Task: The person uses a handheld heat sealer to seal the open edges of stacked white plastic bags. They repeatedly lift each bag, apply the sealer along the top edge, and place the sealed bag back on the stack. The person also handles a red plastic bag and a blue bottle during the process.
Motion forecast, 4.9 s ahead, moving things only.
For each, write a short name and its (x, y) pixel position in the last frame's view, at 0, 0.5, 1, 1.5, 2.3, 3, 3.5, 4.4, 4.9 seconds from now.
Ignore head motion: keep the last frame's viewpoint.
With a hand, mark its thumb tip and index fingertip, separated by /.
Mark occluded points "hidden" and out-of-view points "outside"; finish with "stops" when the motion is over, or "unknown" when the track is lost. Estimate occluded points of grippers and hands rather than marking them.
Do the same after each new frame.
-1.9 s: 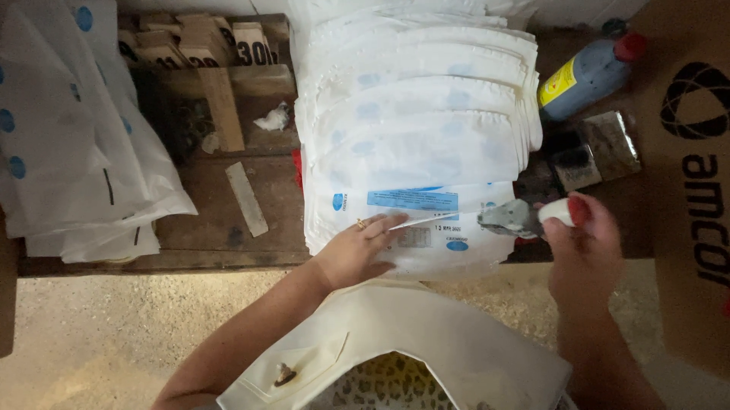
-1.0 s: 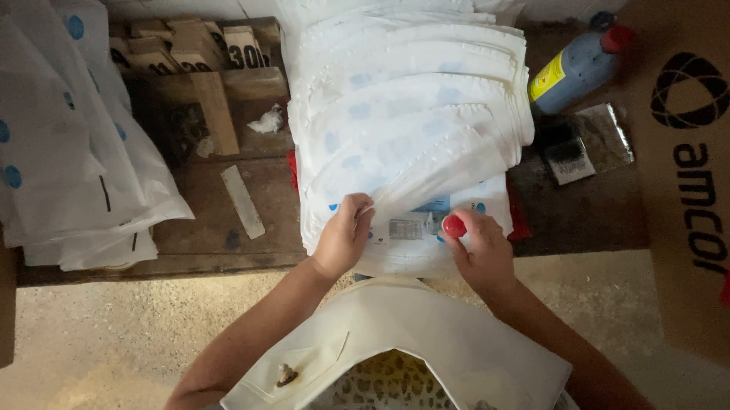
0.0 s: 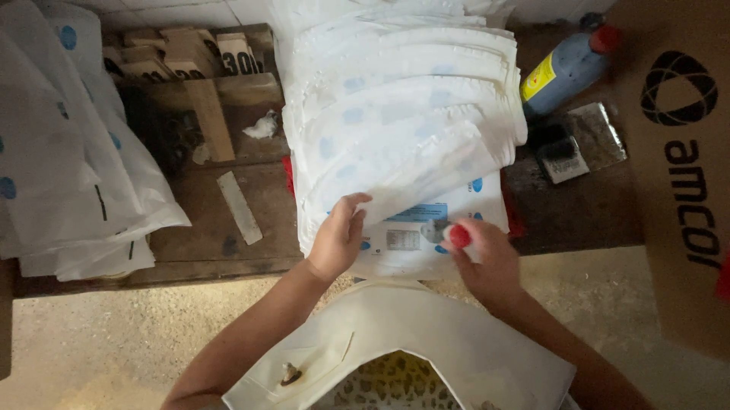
date stamp with red-capped white handle: (448, 233) (526, 209) (539, 246) (445, 226) (612, 155) (574, 119) (587, 134) (438, 225) (513, 231)
white plastic bag with blue print: (411, 177) (402, 161) hidden hidden hidden hidden hidden hidden hidden
white plastic bag with blue print: (408, 230) (405, 221) (411, 214) (408, 146) (409, 156) hidden hidden hidden hidden
white plastic bag with blue print: hidden hidden hidden (402, 220) (407, 221) (408, 219) (406, 217) (401, 156) hidden
white plastic bag with blue print: hidden hidden hidden hidden hidden hidden hidden (404, 224) (403, 194)
left hand: (359, 215)/(366, 201) (383, 260)/(390, 230) (385, 251)/(375, 244) (355, 161)/(352, 148) (377, 251)/(382, 246) (377, 236)/(374, 237) (386, 232)/(361, 240) (378, 275)/(393, 235) (364, 229)/(371, 224)
right hand: (448, 242)/(455, 225) (548, 214)/(568, 188) (555, 254)/(580, 227) (442, 235)/(450, 214) (626, 165)/(660, 138) (580, 127)/(594, 95) (596, 139)/(613, 110) (440, 239)/(444, 214) (519, 238)/(545, 211)

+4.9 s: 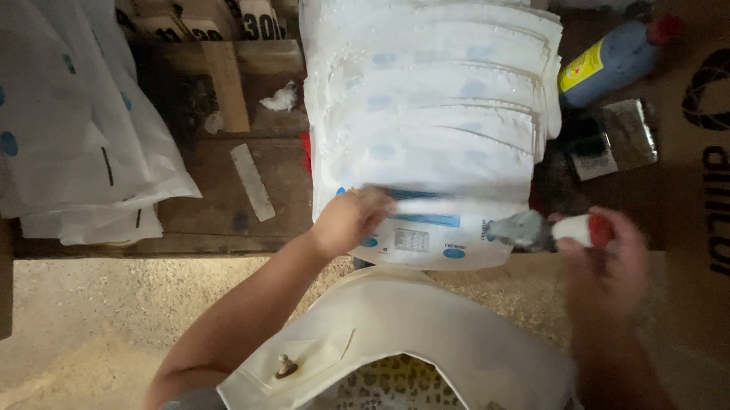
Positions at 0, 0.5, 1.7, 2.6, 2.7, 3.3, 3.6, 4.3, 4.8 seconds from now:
date stamp with red-capped white handle: (546, 230) (465, 215) (461, 218) (463, 222) (457, 227) (643, 140) (653, 125) (640, 115) (500, 204)
white plastic bag with blue print: (428, 182) (424, 156) hidden hidden hidden hidden hidden hidden hidden
white plastic bag with blue print: (420, 233) (420, 233) (431, 151) hidden hidden hidden hidden hidden hidden
white plastic bag with blue print: hidden hidden (418, 216) (425, 139) (431, 140) hidden hidden hidden hidden
white plastic bag with blue print: hidden hidden hidden (420, 214) (420, 214) (427, 222) (432, 217) (428, 174) (416, 145)
left hand: (384, 214)/(391, 210) (386, 277)/(417, 248) (390, 150)/(392, 134) (372, 155)/(372, 154) (382, 159)/(387, 146) (406, 259)/(418, 241) (412, 244)/(418, 239) (387, 185)/(383, 186) (401, 215)/(386, 156)
right hand: (552, 238)/(583, 212) (463, 225)/(479, 200) (458, 232)/(468, 209) (460, 239)/(468, 214) (455, 236)/(464, 214) (665, 150)/(702, 122) (665, 137)/(693, 102) (654, 118)/(683, 94) (501, 216)/(521, 183)

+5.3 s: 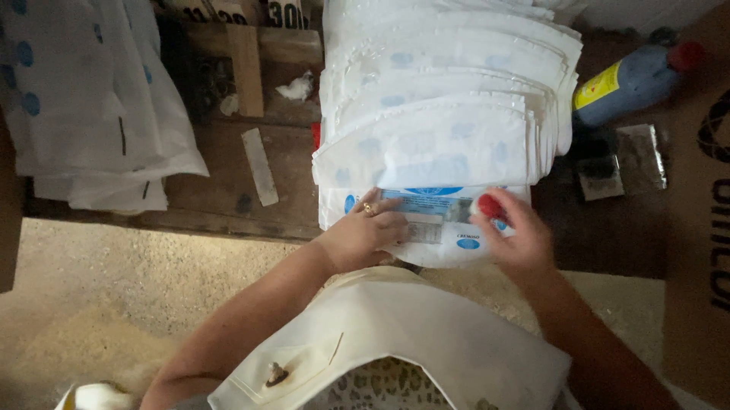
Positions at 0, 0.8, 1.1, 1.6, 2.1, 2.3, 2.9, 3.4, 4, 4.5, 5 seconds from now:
date stamp with red-capped white handle: (478, 208) (544, 229) (568, 221) (470, 204) (622, 153) (662, 145) (624, 136) (494, 208) (569, 194) (613, 229) (600, 232)
white plastic bag with blue print: (424, 219) (435, 177) (423, 145) hidden hidden hidden hidden hidden hidden hidden hidden
white plastic bag with blue print: hidden (429, 223) (426, 209) (426, 215) (426, 214) (431, 204) (436, 137) (428, 144) stops
left hand: (388, 256)/(402, 239) (390, 193)/(367, 195) (394, 200)/(375, 215) (400, 185)/(401, 180) (400, 239)/(407, 235) (400, 214)/(397, 214) (410, 170)/(385, 121) (406, 230)/(414, 177) (387, 239)/(402, 231) (400, 232)/(402, 227) (404, 218)/(376, 215)
right hand: (479, 217)/(493, 191) (551, 241)/(578, 214) (584, 234)/(618, 209) (470, 211)/(473, 200) (644, 163)/(677, 138) (677, 156)/(710, 127) (632, 146)/(657, 117) (498, 221)/(514, 188) (595, 206)/(624, 178) (643, 240)/(673, 215) (627, 246)/(655, 219)

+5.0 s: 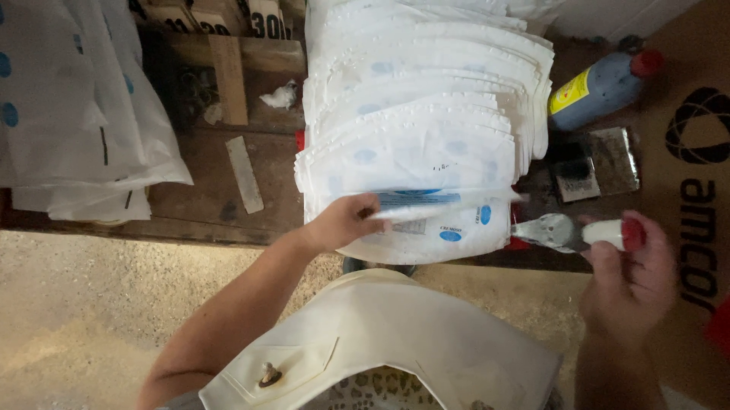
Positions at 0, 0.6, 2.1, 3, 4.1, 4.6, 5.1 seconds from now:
date stamp with red-capped white handle: (578, 232) (454, 203) (539, 196) (552, 183) (458, 189) (646, 160) (596, 140)
white plastic bag with blue print: (413, 205) (414, 166) hidden hidden hidden hidden hidden
white plastic bag with blue print: hidden (422, 224) (414, 144) (411, 145) hidden hidden hidden
white plastic bag with blue print: hidden hidden (418, 213) (411, 212) (410, 173) hidden hidden
white plastic bag with blue print: hidden hidden hidden hidden (410, 223) (412, 219) (420, 211)
left hand: (390, 223)/(363, 220) (400, 250)/(416, 227) (395, 235)/(411, 184) (388, 244)/(389, 241) (374, 258)/(390, 235) (377, 245)/(389, 235) (395, 226)/(386, 224)
right hand: (604, 245)/(628, 218) (451, 214)/(464, 188) (566, 200)/(577, 174) (572, 190)/(602, 161) (460, 196)/(473, 174) (673, 175)/(706, 146) (607, 148)/(626, 118)

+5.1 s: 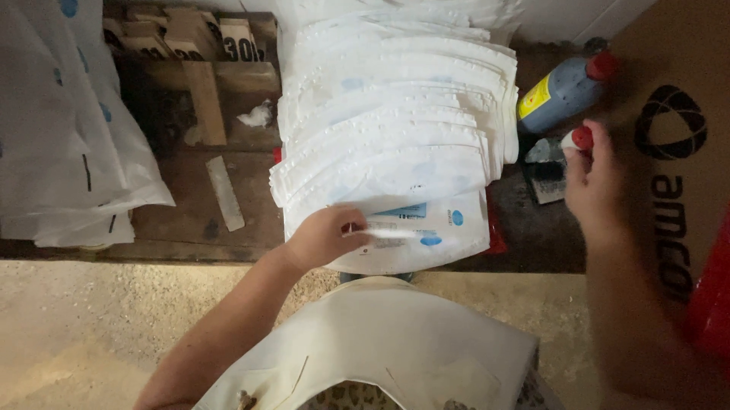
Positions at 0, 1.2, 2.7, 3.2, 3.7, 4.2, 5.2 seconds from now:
date stamp with red-capped white handle: (560, 145) (424, 219) (502, 229) (499, 228) (427, 215) (591, 148) (510, 198)
white plastic bag with blue print: (394, 222) (378, 176) (378, 176) hidden hidden hidden hidden
white plastic bag with blue print: hidden (389, 228) (384, 226) (389, 205) (382, 190) hidden hidden
white plastic bag with blue print: hidden hidden hidden (391, 243) (391, 243) (392, 231) (385, 172)
left hand: (369, 238)/(361, 236) (369, 261)/(384, 224) (372, 236)/(349, 239) (354, 217)/(351, 219) (390, 258)/(397, 239) (366, 252)/(375, 247) (369, 241)/(367, 197)
right hand: (570, 152)/(586, 122) (426, 229)/(433, 201) (519, 239)/(540, 211) (514, 238)/(532, 210) (426, 226)/(436, 201) (610, 157)/(633, 128) (531, 205)/(548, 178)

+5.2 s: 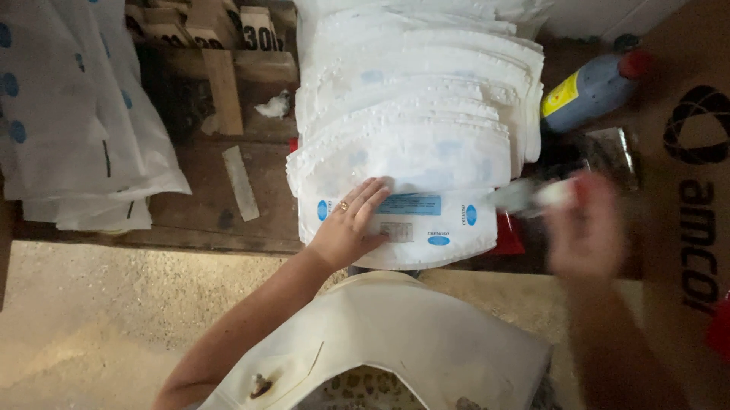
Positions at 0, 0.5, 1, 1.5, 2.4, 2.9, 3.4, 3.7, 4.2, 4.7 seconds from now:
date stamp with red-capped white handle: (534, 196) (432, 212) (519, 210) (435, 211) (603, 201) (608, 151) (589, 143) (620, 162) (429, 219) (519, 188)
white plastic bag with blue print: (401, 222) (401, 222) (397, 223) (404, 163) (403, 168) hidden hidden hidden hidden hidden
white plastic bag with blue print: hidden hidden hidden (393, 224) (399, 221) (400, 222) (399, 183) (399, 176) (401, 174) (393, 197)
left hand: (385, 235)/(386, 190) (377, 258)/(388, 217) (367, 230)/(369, 227) (384, 171)/(377, 164) (373, 256)/(387, 230) (343, 233)/(359, 213) (353, 194)/(354, 188) (355, 180)/(353, 175) (357, 189)/(347, 166) (361, 260)/(369, 252)
right hand: (557, 204)/(576, 176) (434, 224)/(440, 197) (535, 225)/(562, 192) (434, 221)/(441, 197) (628, 218)/(659, 193) (622, 165)/(644, 131) (596, 157)/(616, 125) (647, 177)/(680, 148) (432, 232)/(439, 203) (545, 197)/(567, 169)

